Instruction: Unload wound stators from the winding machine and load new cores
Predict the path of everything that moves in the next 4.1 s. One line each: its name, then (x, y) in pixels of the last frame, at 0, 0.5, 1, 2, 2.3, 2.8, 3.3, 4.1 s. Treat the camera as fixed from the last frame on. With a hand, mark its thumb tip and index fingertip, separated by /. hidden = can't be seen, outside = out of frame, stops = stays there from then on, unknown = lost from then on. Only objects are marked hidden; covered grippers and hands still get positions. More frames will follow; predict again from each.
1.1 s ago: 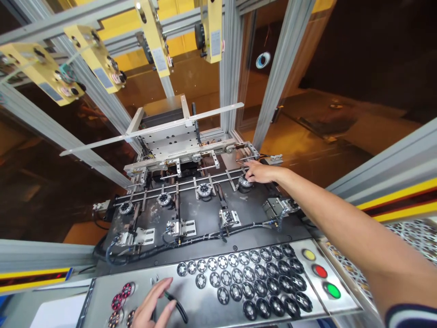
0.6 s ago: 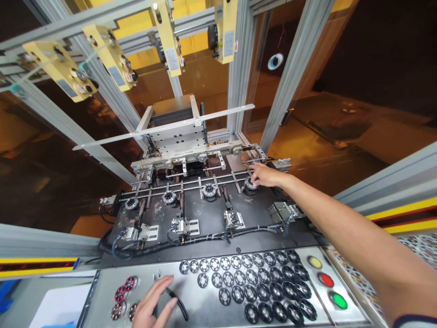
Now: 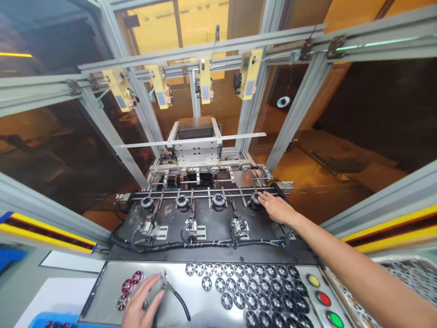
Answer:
left hand: (160, 291)/(158, 274) (115, 288)/(107, 279) (123, 284)/(116, 275) (128, 280)/(120, 272) stops

